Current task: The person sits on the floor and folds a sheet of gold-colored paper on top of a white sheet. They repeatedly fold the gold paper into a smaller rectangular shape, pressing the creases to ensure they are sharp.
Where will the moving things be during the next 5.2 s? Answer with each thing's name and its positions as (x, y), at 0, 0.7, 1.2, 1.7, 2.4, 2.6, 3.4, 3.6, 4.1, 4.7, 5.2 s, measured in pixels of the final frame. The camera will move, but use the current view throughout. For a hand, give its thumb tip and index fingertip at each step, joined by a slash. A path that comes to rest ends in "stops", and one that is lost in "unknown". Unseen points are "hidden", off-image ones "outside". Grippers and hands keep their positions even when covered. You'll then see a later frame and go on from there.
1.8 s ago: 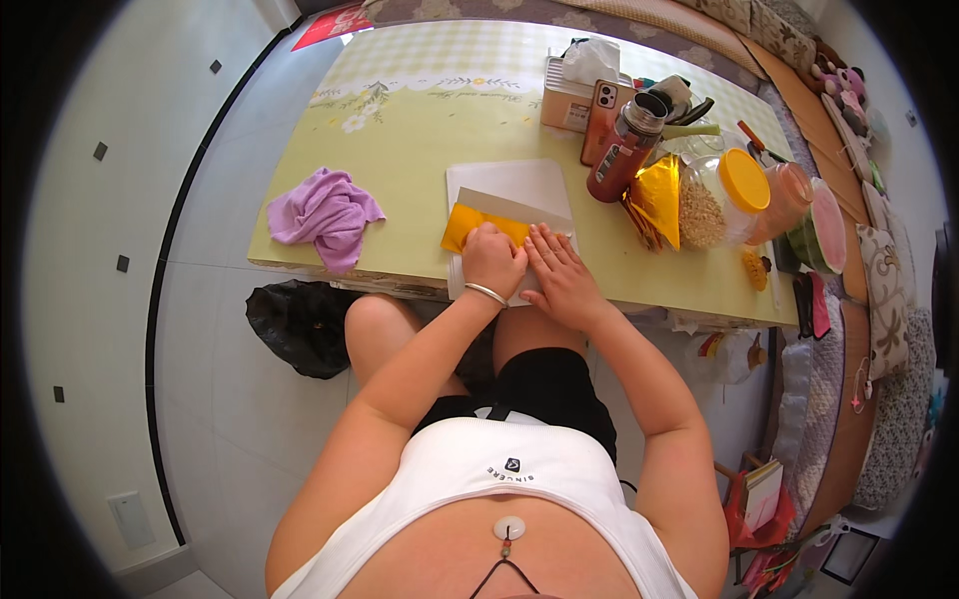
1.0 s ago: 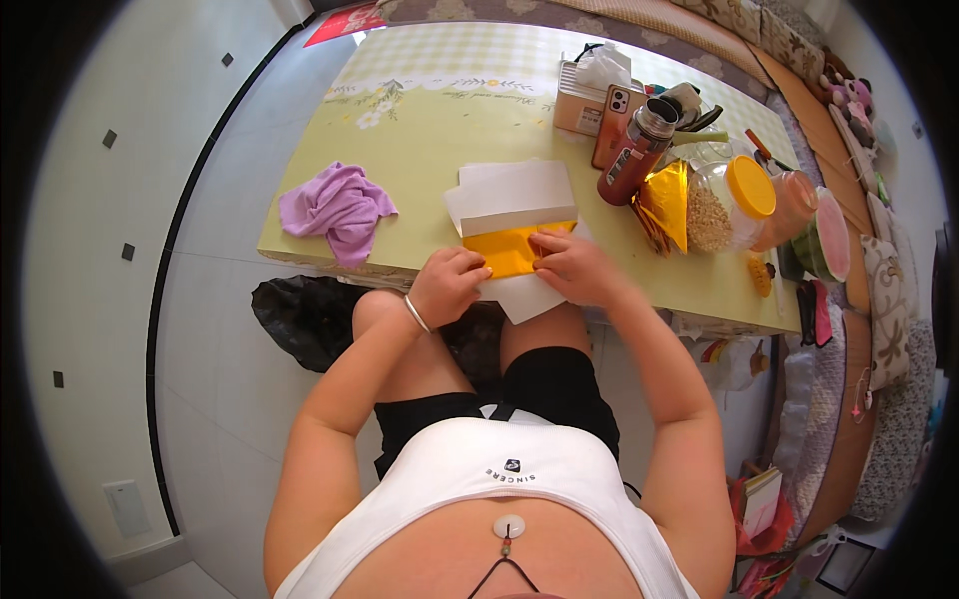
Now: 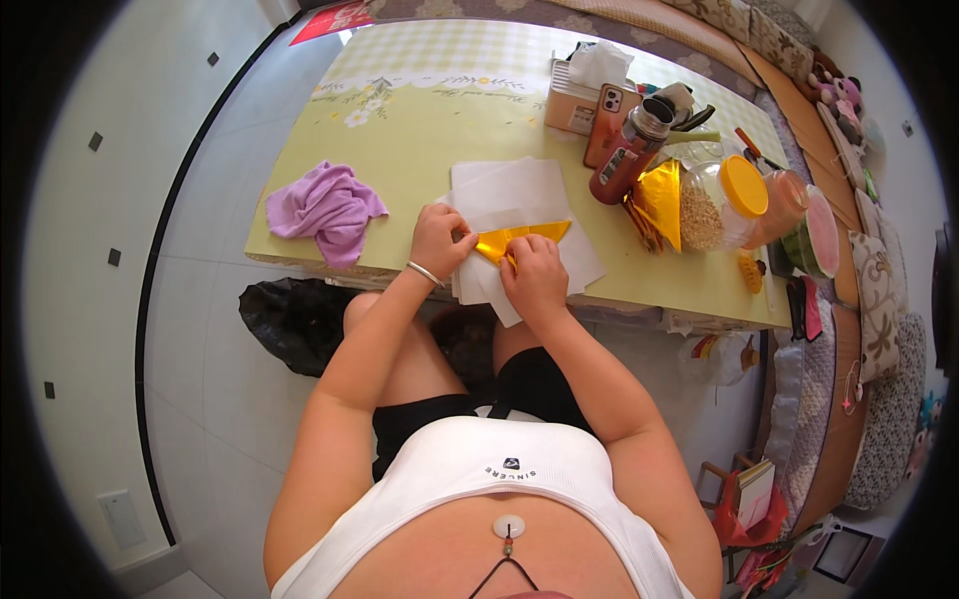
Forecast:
gold foil paper sheet: (514, 240) (515, 237) (512, 247) (517, 249) (519, 240) (516, 217) (517, 230) (528, 240) (541, 259) (536, 242) (635, 226)
gold foil paper sheet with white back: (517, 210) (517, 210) (517, 210) (517, 210) (517, 210) (517, 210) (517, 210) (517, 210) (517, 210) (539, 288) (532, 244)
left hand: (473, 237)/(464, 235) (486, 251)/(471, 241) (489, 231)/(477, 206) (490, 257)/(497, 234) (480, 243)/(478, 231) (464, 232)/(463, 225) (462, 229)/(462, 225) (472, 240)/(471, 236) (510, 251)/(511, 247) (480, 228)/(479, 226) (585, 255)/(586, 258)
right hand: (507, 259)/(512, 250) (505, 259)/(502, 233) (544, 222)/(539, 194) (534, 258)/(530, 225) (558, 237)/(558, 222) (559, 217)/(563, 216) (569, 244)/(566, 243) (575, 254)/(573, 256) (549, 257)/(560, 230) (587, 255)/(570, 242) (545, 269)/(539, 247)

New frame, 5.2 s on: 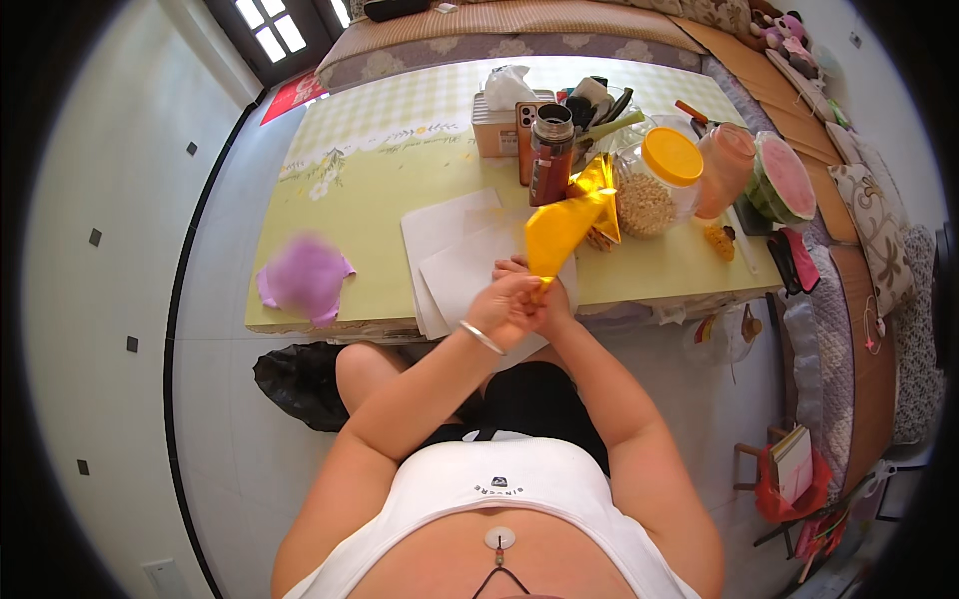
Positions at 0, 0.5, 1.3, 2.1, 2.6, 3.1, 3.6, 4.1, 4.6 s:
gold foil paper sheet: (560, 231) (582, 200) stops
gold foil paper sheet with white back: (487, 273) (496, 259) (476, 277) (452, 283) (449, 276) (457, 283) (448, 274) stops
left hand: (524, 271)/(528, 273) (588, 234)/(588, 241) (453, 337)/(462, 297) (429, 335)/(456, 326) (437, 319)/(450, 311) (423, 290)/(422, 293) (417, 296)/(409, 305) (414, 297)/(405, 301) (427, 292)/(436, 248)
right hand: (501, 293)/(493, 274) (501, 291)/(491, 276) (483, 286)/(476, 266) (483, 239)/(484, 217) (521, 331)/(505, 274) (508, 318)/(501, 273) (500, 261)/(515, 265) (496, 260)/(513, 263) (491, 255)/(487, 224)

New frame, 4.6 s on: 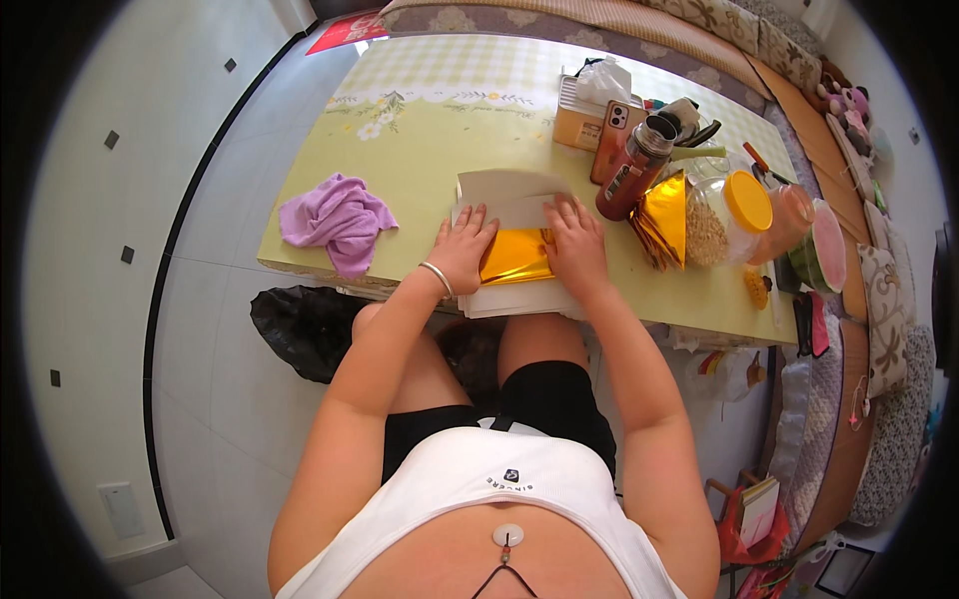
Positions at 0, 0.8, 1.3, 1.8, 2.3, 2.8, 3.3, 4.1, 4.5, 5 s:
left hand: (473, 263)/(493, 220) (481, 279)/(498, 256) (512, 313)/(516, 270) (502, 337)/(503, 271) (470, 259)/(473, 223) (473, 250)/(465, 241) (471, 233)/(473, 232) (473, 262)/(460, 267) (474, 258)/(462, 260) (475, 249)/(470, 253)
right hand: (548, 243)/(553, 211) (546, 250)/(554, 202) (548, 255)/(555, 201) (504, 296)/(516, 244) (550, 268)/(554, 240) (560, 253)/(573, 237) (566, 241)/(565, 242) (572, 265)/(575, 268) stops

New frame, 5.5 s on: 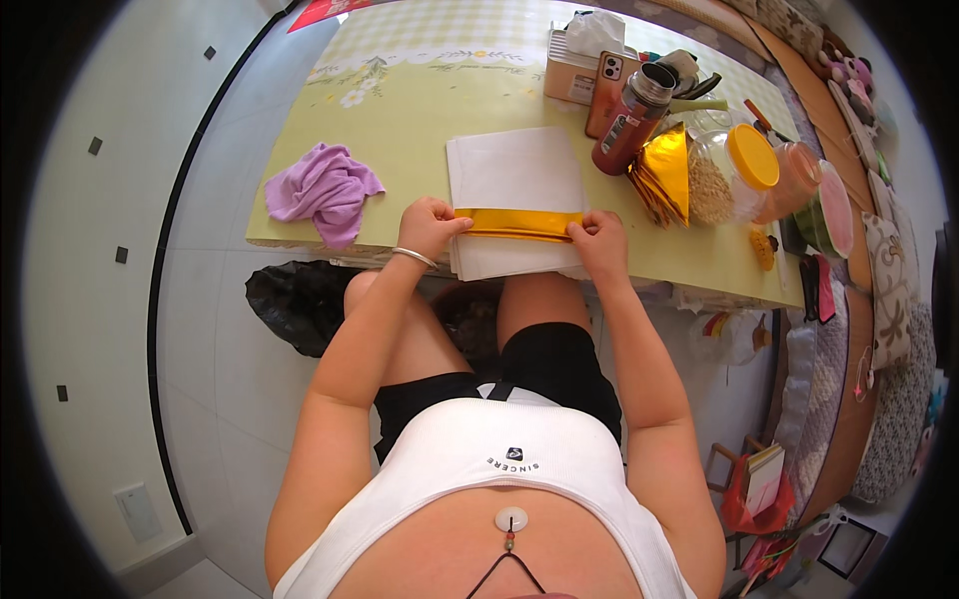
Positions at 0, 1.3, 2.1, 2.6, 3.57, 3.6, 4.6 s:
gold foil paper sheet with white back: (517, 223) (520, 234) (536, 225) (517, 204) (529, 201) stops
white paper sheet: (514, 192) (514, 192) (514, 192) (540, 197) (535, 245) stops
left hand: (466, 223)/(451, 226) (458, 249)/(496, 227) (521, 236)/(516, 235) (503, 214)/(513, 213) (496, 227)/(492, 222) (497, 227)/(493, 222) (497, 191)/(482, 183)
right hand: (571, 225)/(580, 227) (538, 265)/(545, 225) (569, 239)/(571, 229) (576, 243)/(572, 205) (557, 218)/(565, 216) (558, 215)/(567, 214) (565, 195)/(576, 197)

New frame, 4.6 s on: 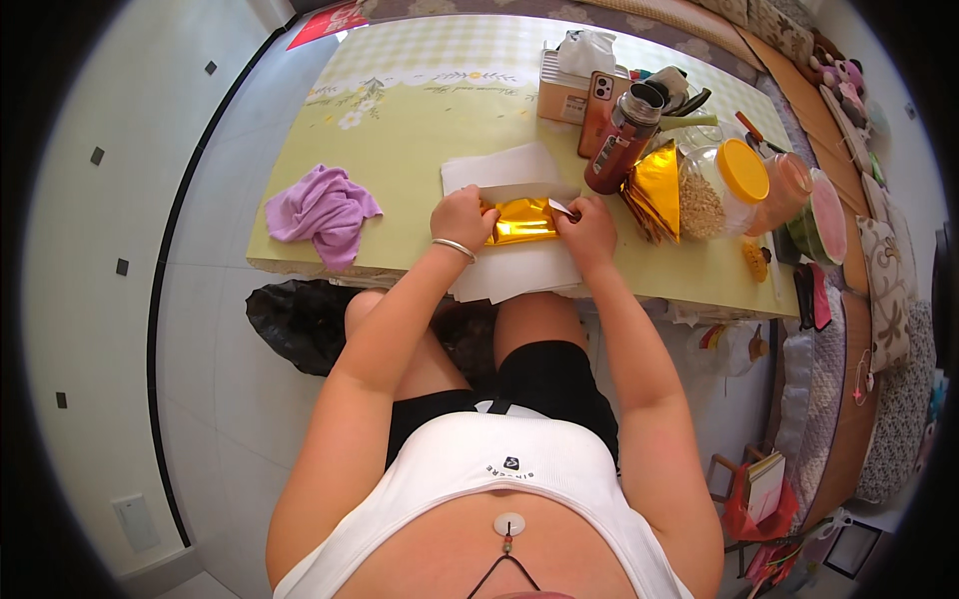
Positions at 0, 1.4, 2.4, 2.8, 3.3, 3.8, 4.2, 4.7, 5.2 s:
gold foil paper sheet with white back: (521, 219) (530, 219) (524, 216) (523, 213) (499, 211) (495, 205) (497, 206) (496, 224) (496, 240)
left hand: (492, 212)/(477, 204) (538, 275)/(540, 221) (501, 246)/(501, 233) (500, 234)/(496, 235) (513, 251)/(509, 248) (513, 233)/(501, 236) (511, 229)/(500, 235) (459, 251)/(470, 237) (460, 275)/(470, 258)
right hand: (558, 214)/(569, 216) (577, 219)/(583, 215) (571, 250)/(562, 232) (564, 250)/(560, 232) (532, 251)/(535, 246) (526, 248)/(532, 215) (501, 283)/(519, 227) (517, 292)/(504, 257) (501, 277)/(506, 259)

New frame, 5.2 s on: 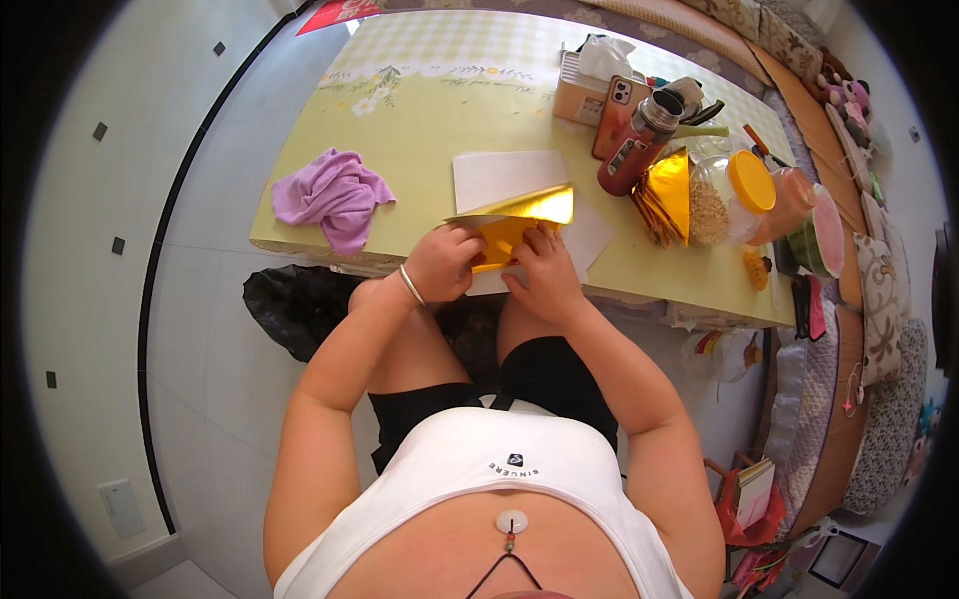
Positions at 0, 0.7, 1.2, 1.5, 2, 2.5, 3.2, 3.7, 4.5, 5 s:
gold foil paper sheet with white back: (509, 234) (514, 226) (514, 227) (517, 226) (520, 241) (519, 238) (514, 197) (513, 197) (512, 187) (666, 194)
white paper sheet: (581, 235) (581, 235) (581, 235) (581, 235) (581, 235) (581, 235) (581, 235) (581, 235) (528, 245) (521, 219)
left hand: (471, 266)/(482, 250) (483, 228)/(471, 229) (482, 227)/(475, 228) (478, 229)/(473, 228) (498, 229)/(504, 215) (478, 255)/(481, 232) (468, 214)/(466, 206) (466, 205)/(464, 203) (459, 209)/(459, 203) (647, 232)/(643, 229)
right hand: (512, 271)/(518, 253) (514, 243)/(523, 240) (514, 248)/(508, 222) (518, 247)/(511, 222) (537, 221)/(520, 190) (562, 242)/(553, 209) (559, 200)/(565, 198) (566, 204)/(564, 204) (563, 202)/(556, 202) (553, 216)/(552, 205)

